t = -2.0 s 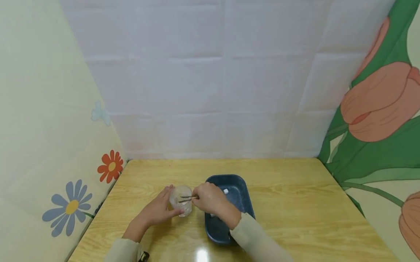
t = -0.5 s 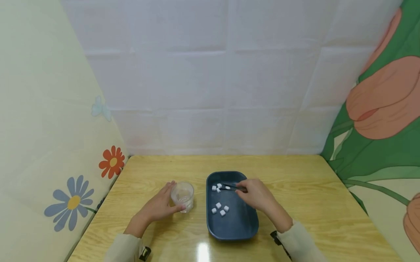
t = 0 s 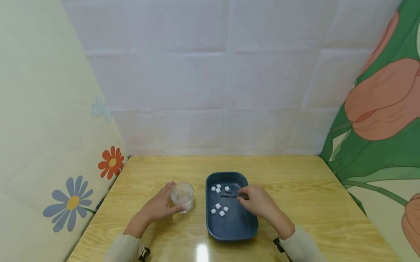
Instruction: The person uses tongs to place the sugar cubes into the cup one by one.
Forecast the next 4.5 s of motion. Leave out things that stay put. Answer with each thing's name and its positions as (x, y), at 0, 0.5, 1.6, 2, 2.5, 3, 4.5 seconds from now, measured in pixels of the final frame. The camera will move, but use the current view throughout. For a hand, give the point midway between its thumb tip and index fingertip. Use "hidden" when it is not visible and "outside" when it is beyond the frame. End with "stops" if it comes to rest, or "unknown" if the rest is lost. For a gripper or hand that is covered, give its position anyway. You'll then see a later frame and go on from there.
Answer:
dark metal tongs: (234, 195) (233, 199) (229, 204) (229, 205) (229, 206) (229, 207) (229, 192)
white sugar cube: (218, 206) (218, 206) (218, 206) (218, 206) (218, 206) (217, 207) (216, 191)
right hand: (239, 200) (237, 204) (233, 209) (233, 210) (232, 211) (232, 212) (232, 196)

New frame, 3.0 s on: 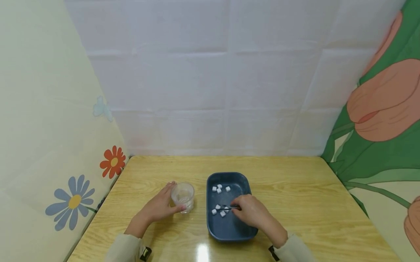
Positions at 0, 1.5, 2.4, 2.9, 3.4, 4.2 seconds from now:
dark metal tongs: (230, 207) (230, 193) (221, 190) (214, 190) (210, 190) (200, 191)
white sugar cube: (218, 207) (217, 191) (207, 188) (201, 188) (197, 189) (188, 191)
right hand: (233, 212) (233, 197) (223, 193) (217, 193) (212, 193) (203, 196)

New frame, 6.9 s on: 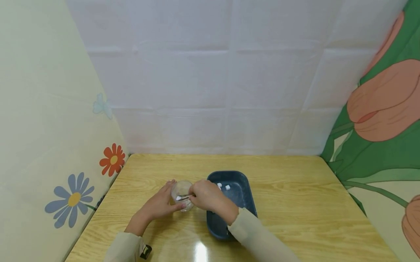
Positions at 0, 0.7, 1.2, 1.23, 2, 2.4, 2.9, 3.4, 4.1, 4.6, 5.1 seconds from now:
dark metal tongs: (186, 196) (187, 196) (189, 194) (190, 194) (206, 188) (213, 186) (219, 185) (224, 188) (230, 192) (233, 196) (237, 200)
right hand: (191, 202) (191, 202) (192, 199) (192, 198) (209, 192) (216, 190) (222, 189) (227, 192) (234, 197) (238, 200) (240, 206)

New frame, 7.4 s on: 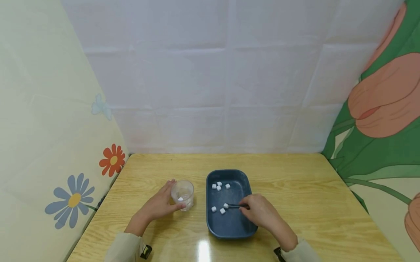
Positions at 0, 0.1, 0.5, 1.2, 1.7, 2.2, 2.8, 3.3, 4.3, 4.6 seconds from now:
dark metal tongs: (238, 206) (238, 205) (235, 201) (230, 195) (226, 192) (222, 191) (215, 189) (210, 188) (200, 188) (199, 188)
white sugar cube: (226, 205) (226, 205) (223, 199) (218, 194) (214, 191) (210, 190) (203, 188) (198, 187) (188, 188) (187, 189)
right hand: (242, 211) (242, 210) (239, 206) (234, 200) (230, 196) (226, 195) (218, 193) (212, 192) (203, 192) (201, 193)

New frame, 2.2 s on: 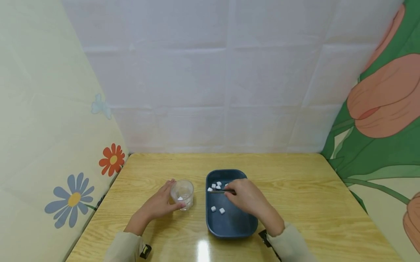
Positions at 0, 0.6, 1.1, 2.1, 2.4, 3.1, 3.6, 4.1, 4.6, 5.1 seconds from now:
dark metal tongs: (222, 191) (215, 189) (209, 188) (200, 188) (198, 188) (193, 190) (190, 192) (188, 194) (188, 193) (193, 190)
white sugar cube: (210, 189) (202, 188) (197, 187) (188, 188) (187, 189) (183, 192) (181, 194) (180, 195) hidden hidden
right hand: (226, 195) (217, 193) (212, 191) (202, 192) (201, 193) (196, 194) (193, 196) (192, 197) (191, 198) (195, 194)

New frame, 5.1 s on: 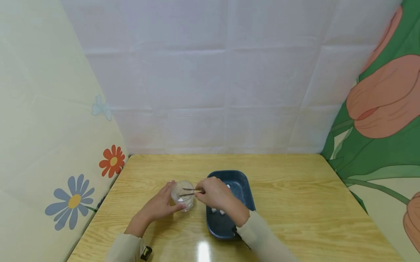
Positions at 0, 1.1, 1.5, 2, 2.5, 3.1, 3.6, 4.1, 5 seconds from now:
dark metal tongs: (193, 191) (217, 188) (224, 192) (227, 194) (231, 199) (232, 203) (233, 206) (234, 207) (235, 210)
right hand: (195, 195) (220, 193) (228, 197) (231, 199) (235, 204) (237, 208) (237, 211) (238, 213) (239, 216)

